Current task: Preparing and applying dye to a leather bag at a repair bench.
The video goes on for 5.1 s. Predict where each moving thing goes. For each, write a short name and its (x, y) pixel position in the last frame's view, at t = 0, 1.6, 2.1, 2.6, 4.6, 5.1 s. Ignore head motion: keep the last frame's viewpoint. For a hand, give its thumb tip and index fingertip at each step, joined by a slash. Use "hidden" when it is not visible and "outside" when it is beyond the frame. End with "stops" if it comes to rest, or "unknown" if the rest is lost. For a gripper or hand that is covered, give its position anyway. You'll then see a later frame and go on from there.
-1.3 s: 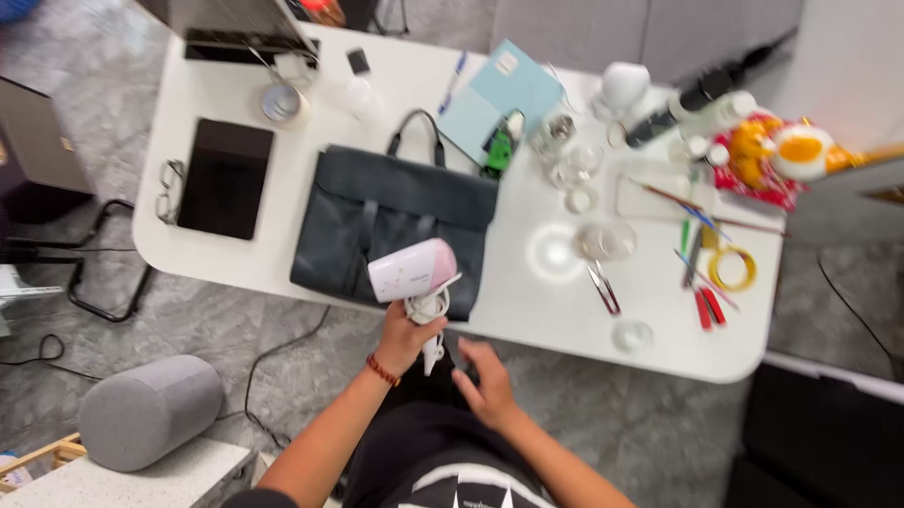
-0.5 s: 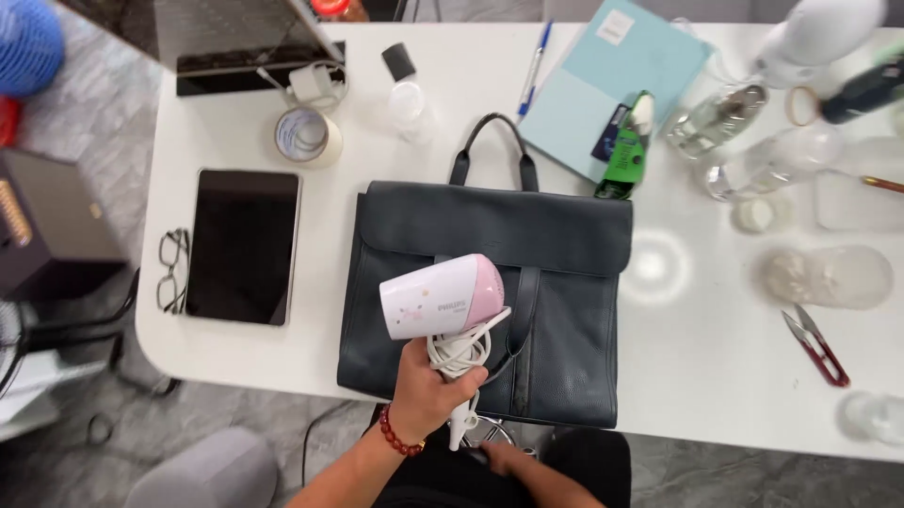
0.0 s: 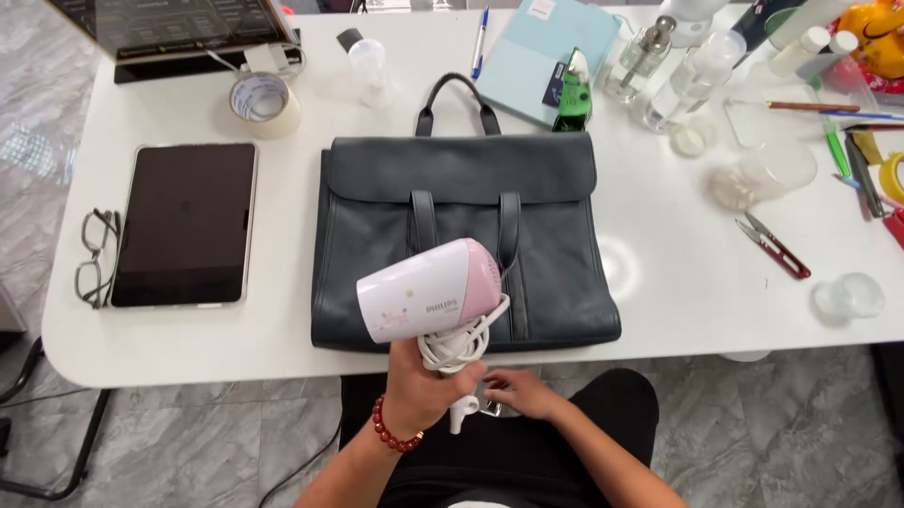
pink and white hair dryer: (435, 299) (207, 490) (101, 492) outside hidden hidden
wheeled stool with chrome base: (490, 399) (501, 370) stops
left hand: (479, 368)/(465, 321) (266, 480)/(274, 461) (127, 494)/(160, 507) outside/(225, 506) unknown
right hand: (488, 396)/(485, 382) (731, 490)/(719, 488) unknown

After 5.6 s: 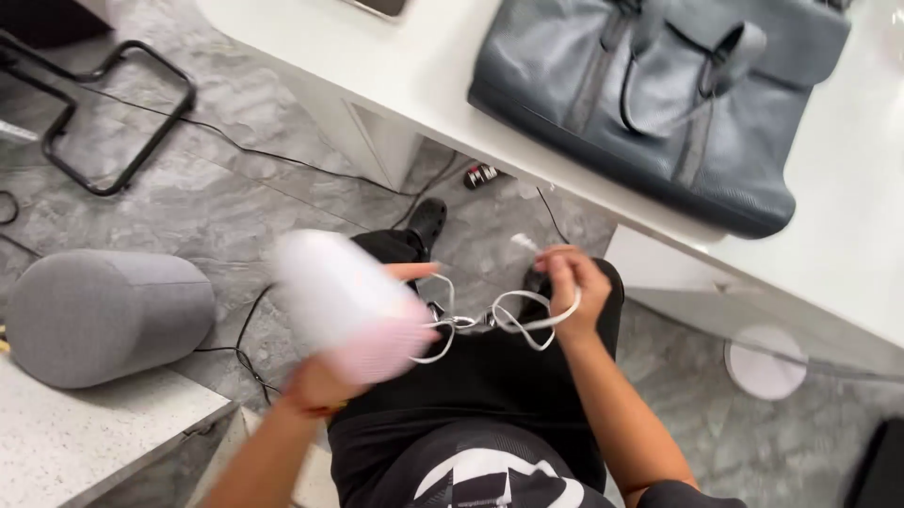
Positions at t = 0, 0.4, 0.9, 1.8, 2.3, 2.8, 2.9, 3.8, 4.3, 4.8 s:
pink and white hair dryer: (353, 310) (422, 309) (395, 246) (348, 285) (344, 294) (341, 295) (343, 297) (354, 252) (461, 241) (507, 275)
black power strip with red switches: (482, 175) (482, 175) (482, 175) (482, 175) (463, 234) (442, 263) (445, 262) (459, 198) hidden hidden
left hand: (404, 335)/(419, 270) (446, 347)/(453, 324) (413, 272)/(420, 271) (368, 295)/(371, 298) (362, 306)/(365, 306) (360, 304)/(363, 306) (361, 304)/(365, 309) (375, 261)/(372, 249) (474, 267)/(480, 237) (439, 289)/(468, 219)
right hand: (560, 251)/(548, 254) (435, 251)/(434, 244) (419, 210)/(422, 207) (479, 233)/(479, 233) (472, 240)/(470, 242) (447, 270)/(453, 273) (447, 267)/(453, 269) (461, 228)/(462, 224) (460, 293)/(467, 254) (513, 323)/(521, 282)

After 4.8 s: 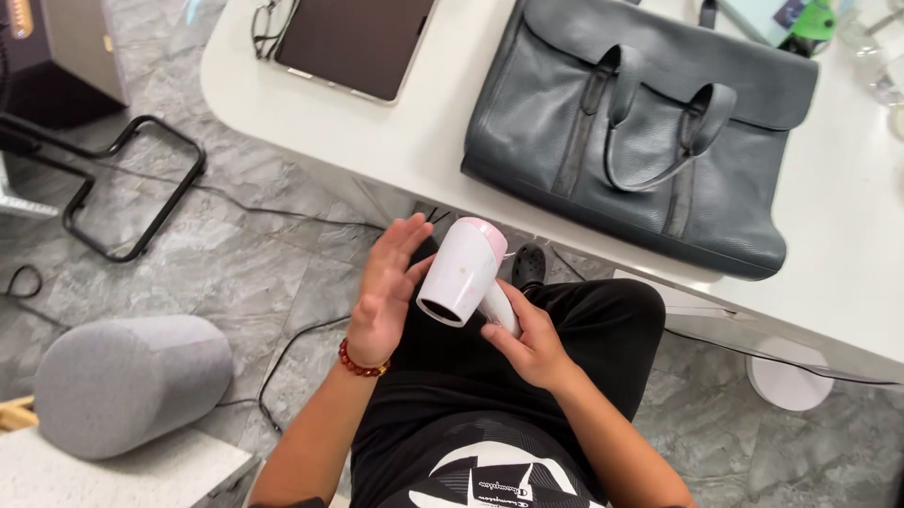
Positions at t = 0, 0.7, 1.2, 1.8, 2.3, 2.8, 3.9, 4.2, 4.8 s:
pink and white hair dryer: (468, 275) (459, 310) outside outside (903, 130) (901, 146) (901, 146) (901, 146) hidden
left hand: (369, 305)/(401, 222) (386, 369)/(453, 313) (440, 332)/(480, 295) (488, 321)/(498, 303) (504, 335)/(511, 318) (474, 326)/(463, 300) (457, 107)/(446, 81) (460, 111)/(449, 89) (406, 215)/(398, 205)
right hand: (486, 327)/(488, 280) (483, 340)/(480, 305) (795, 362)/(830, 344) outside (876, 188)/outside (718, 359)/(742, 366) (806, 211)/(803, 213) (813, 190)/(795, 203) (621, 293)/(625, 290)

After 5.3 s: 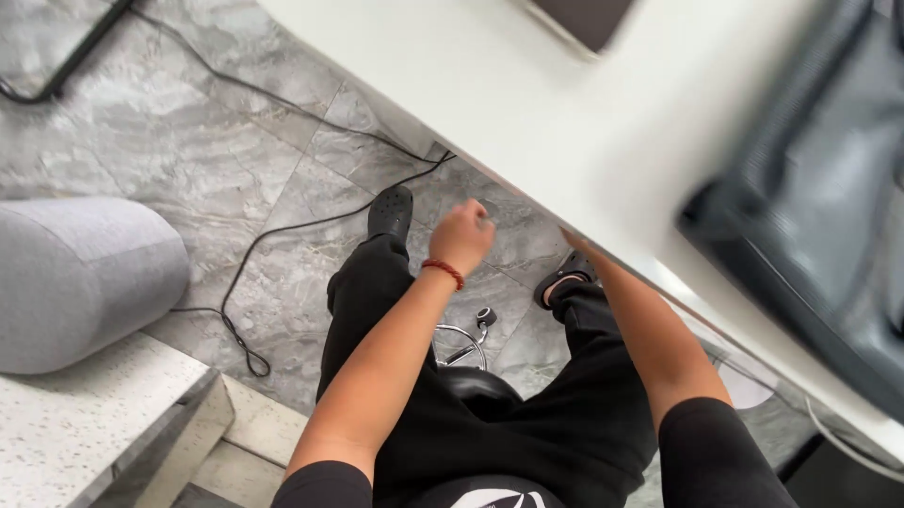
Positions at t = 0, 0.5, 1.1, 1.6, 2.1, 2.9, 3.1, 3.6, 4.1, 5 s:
black power strip with red switches: hidden hidden (492, 192) (482, 201) (489, 202) (474, 194) (474, 194) (474, 194) hidden hidden
left hand: (484, 217)/(478, 208) (458, 357)/(449, 332) (434, 395)/(427, 370) (436, 392)/(431, 369) (437, 389)/(433, 366) (445, 375)/(437, 353) (447, 375)/(439, 351) (448, 378)/(440, 356) (437, 379)/(429, 359) (496, 261)/(490, 234)
right hand: (552, 206)/(556, 201) (529, 167)/(537, 157) (530, 192)/(536, 189) (513, 211)/(519, 207) (521, 203)/(524, 202) (475, 226)/(484, 205) (478, 233)/(484, 208) (479, 221)/(491, 198) (504, 186)/(517, 169) (600, 309)/(613, 285)

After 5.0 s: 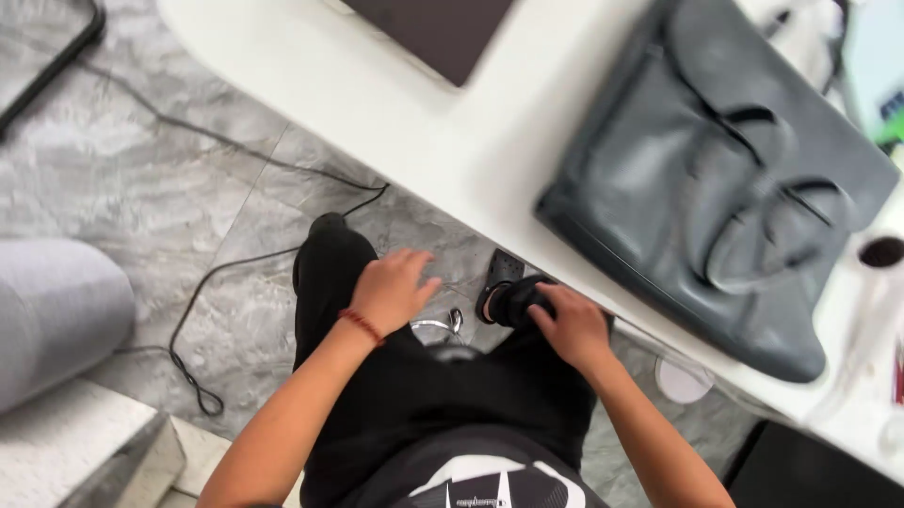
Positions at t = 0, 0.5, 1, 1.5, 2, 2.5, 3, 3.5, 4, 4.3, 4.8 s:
pink and white hair dryer: (884, 257) (884, 257) (884, 257) (893, 282) (886, 316) (886, 316) outside stops
dark leather bag: (720, 198) (720, 198) (720, 198) (720, 198) (720, 198) (720, 198) (720, 198) (720, 198) (720, 198) (716, 228) (720, 209)
left hand: (438, 283)/(431, 262) (575, 298)/(585, 290) (611, 209)/(612, 194) (622, 203)/(620, 180) (670, 165)/(649, 111) (702, 146)/(658, 95) (727, 128)/(682, 80) (745, 117)/(717, 81) (830, 196)/outside (843, 176)/(899, 167) (867, 78)/(900, 86)
right hand: (532, 310)/(541, 288) (785, 494)/(797, 490) outside outside outside (899, 384)/outside outside outside outside outside (891, 277)/(891, 257)

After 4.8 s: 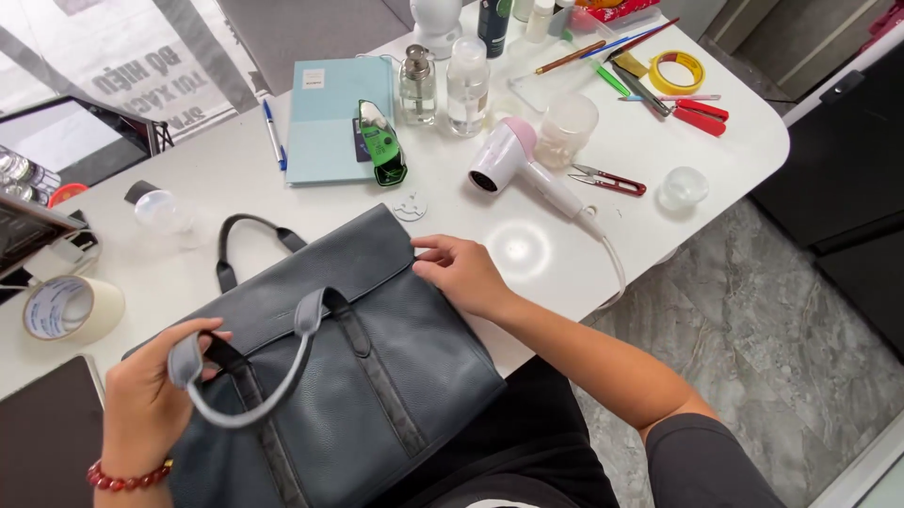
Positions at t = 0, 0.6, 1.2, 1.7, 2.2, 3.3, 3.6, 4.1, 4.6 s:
dark leather bag: (318, 381) (312, 347) (306, 356) stops
small dark bottle with white cap: (561, 16) (561, 16) hidden hidden (440, 170) (454, 185) stops
small pale bottle with white cap: (540, 18) (540, 18) (539, 8) outside (445, 196) (450, 213) stops
stack of small clear plastic cups: (681, 189) (681, 189) (681, 189) (681, 189) (681, 189) (665, 173) (583, 217) (529, 210) (521, 223)
left hand: (199, 350)/(217, 319) (238, 373)/(234, 330) (211, 417)/(210, 397) (235, 421)/(217, 378) (238, 409)/(208, 361) (412, 454)/(414, 443) (440, 450)/(429, 421) (426, 461)/(411, 430) (425, 441)/(420, 406)
right hand: (420, 264)/(414, 240) (582, 26)/(586, 3) (520, 32)/(541, 13) outside (453, 206)/(438, 184) (642, 192)/(691, 135) (577, 235)/(584, 176) (531, 237)/(519, 187) (527, 243)/(521, 179)

